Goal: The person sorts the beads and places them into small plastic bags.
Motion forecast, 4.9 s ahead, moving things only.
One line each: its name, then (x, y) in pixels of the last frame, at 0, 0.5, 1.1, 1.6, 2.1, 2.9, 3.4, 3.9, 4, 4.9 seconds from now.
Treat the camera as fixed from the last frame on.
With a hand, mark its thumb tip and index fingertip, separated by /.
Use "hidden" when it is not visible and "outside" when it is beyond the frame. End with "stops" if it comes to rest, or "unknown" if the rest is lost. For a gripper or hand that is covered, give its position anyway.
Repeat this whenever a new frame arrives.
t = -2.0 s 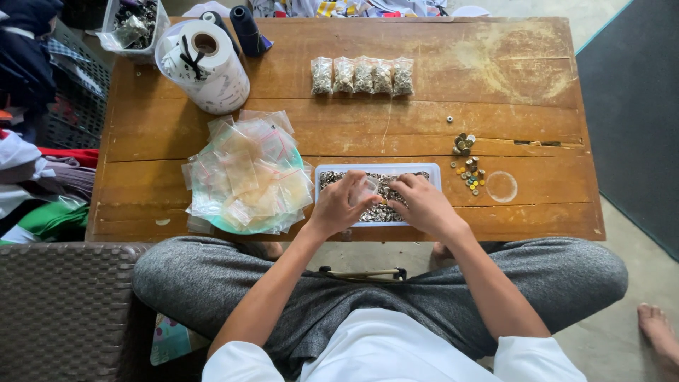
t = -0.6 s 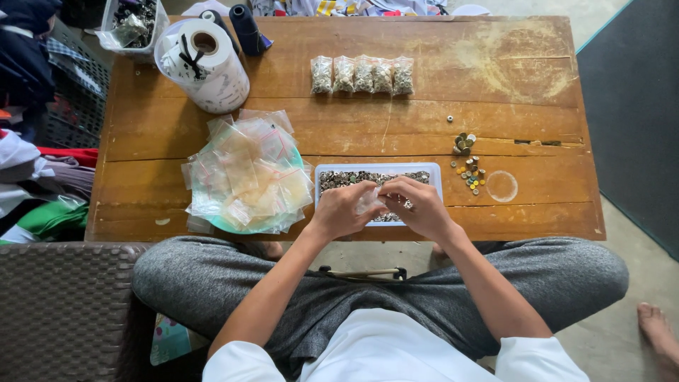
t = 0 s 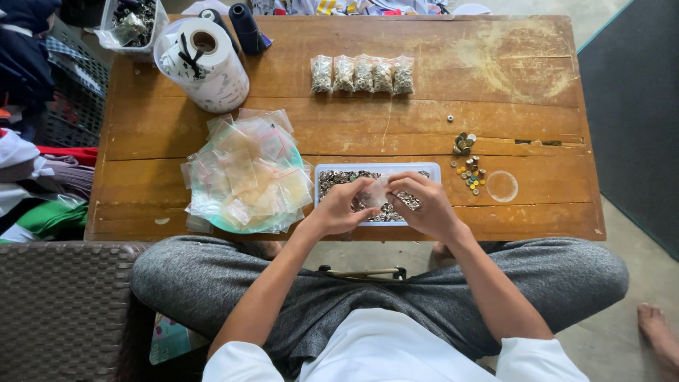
left hand: (379, 212)/(379, 187) (378, 211)/(381, 205) (378, 214)/(380, 208) (376, 213)/(378, 209) (379, 214)/(376, 202) (379, 216)/(375, 200) (377, 217)/(379, 198) (375, 217)/(375, 203) (374, 219)/(373, 206) (386, 218)/(388, 186)

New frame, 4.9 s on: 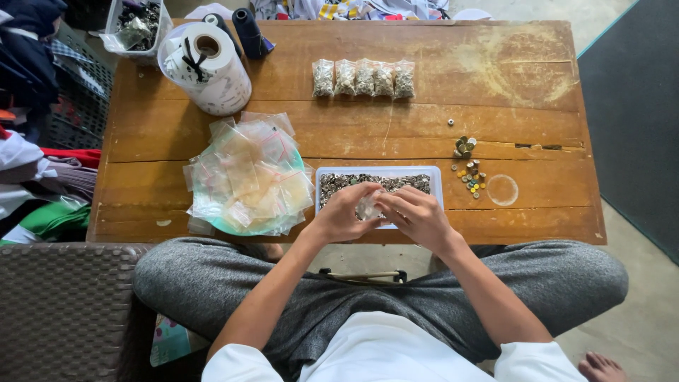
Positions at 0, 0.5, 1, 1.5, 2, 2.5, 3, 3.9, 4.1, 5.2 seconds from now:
small clear zip bag: (368, 207) (373, 197) (367, 194) (371, 194) (377, 199) (364, 192) stops
left hand: (385, 222)/(387, 191) (381, 209)/(384, 187) (380, 199)/(380, 187) (382, 204)/(375, 188) (383, 208)/(380, 193) (378, 194)/(379, 181) (377, 194)/(379, 182) (380, 199)/(378, 186) stops
right hand: (383, 204)/(373, 199) (407, 181)/(404, 176) (388, 204)/(387, 198) (393, 196)/(384, 187) (388, 190)/(384, 186) (379, 214)/(376, 189) (387, 204)/(384, 195) (391, 204)/(381, 191) (388, 205)/(385, 197) (386, 206)/(385, 199)

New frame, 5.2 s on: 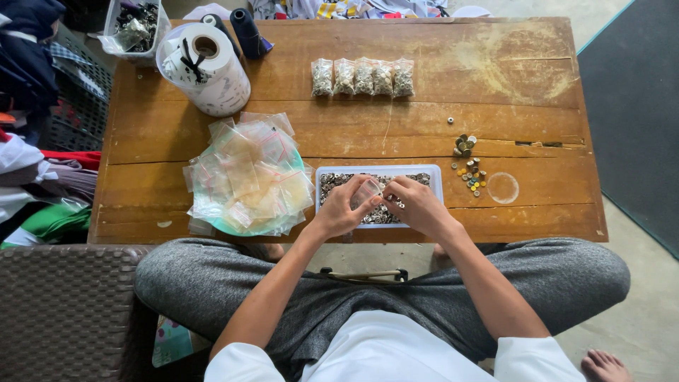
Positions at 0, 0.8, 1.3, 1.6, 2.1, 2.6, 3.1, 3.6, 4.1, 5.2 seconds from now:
small clear zip bag: (365, 192) (363, 191) (367, 198) (369, 198) (373, 201) (377, 203) (378, 205) (372, 202) (369, 203) (375, 195)
left hand: (381, 199)/(380, 184) (382, 206)/(375, 181) (382, 208)/(383, 191) (380, 205)/(381, 190) (376, 203)/(379, 193) (371, 204)/(380, 192) (370, 201)/(380, 193) (379, 209)/(376, 189) (382, 210)/(376, 193) (374, 216)/(377, 197)
right hand: (386, 204)/(385, 197) (385, 201)/(384, 187) (385, 199)/(386, 184) (383, 199)/(383, 193) (383, 201)/(385, 198) (383, 200)/(387, 197) (383, 200)/(387, 194) (383, 196)/(389, 183) (382, 200)/(380, 196) (394, 193)/(391, 191)

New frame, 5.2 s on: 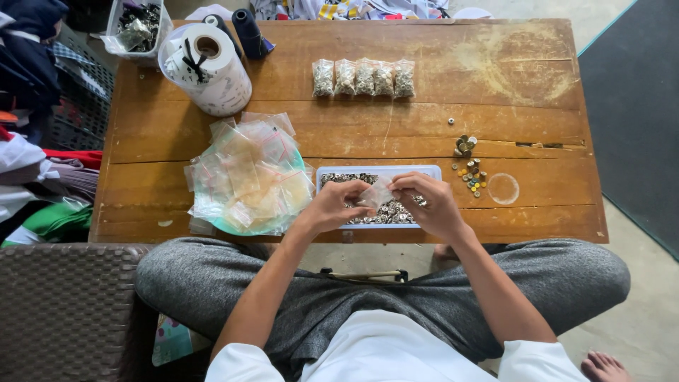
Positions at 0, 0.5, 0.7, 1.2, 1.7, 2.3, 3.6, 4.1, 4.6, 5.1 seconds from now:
small clear zip bag: (376, 194) (379, 196) (378, 198) (371, 197) (357, 189) (361, 190) (365, 194) (366, 196) (366, 195) (368, 200)
left hand: (374, 215)/(377, 196) (374, 213)/(376, 204) (372, 217)/(376, 206) (382, 207)/(381, 184) (373, 191)/(372, 175) (377, 193)/(374, 181) (380, 204)/(374, 187) (382, 206)/(375, 187) stops
right hand: (394, 192)/(391, 190) (395, 191)/(394, 189) (392, 196)/(392, 194) (382, 202)/(375, 192) (369, 207)/(366, 195) (388, 203)/(375, 202) (386, 195)/(385, 178) (391, 202)/(384, 196) (388, 193)/(390, 187) (385, 200)/(378, 189)

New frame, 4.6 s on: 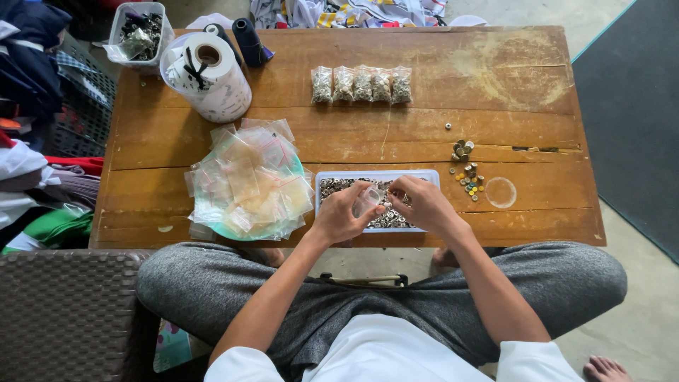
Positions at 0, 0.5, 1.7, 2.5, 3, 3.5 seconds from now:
right hand: (389, 199)/(390, 193) (386, 206)/(379, 195) (384, 203)/(375, 197) (392, 210)/(390, 208) (395, 197)/(388, 194) (398, 197)/(388, 193)

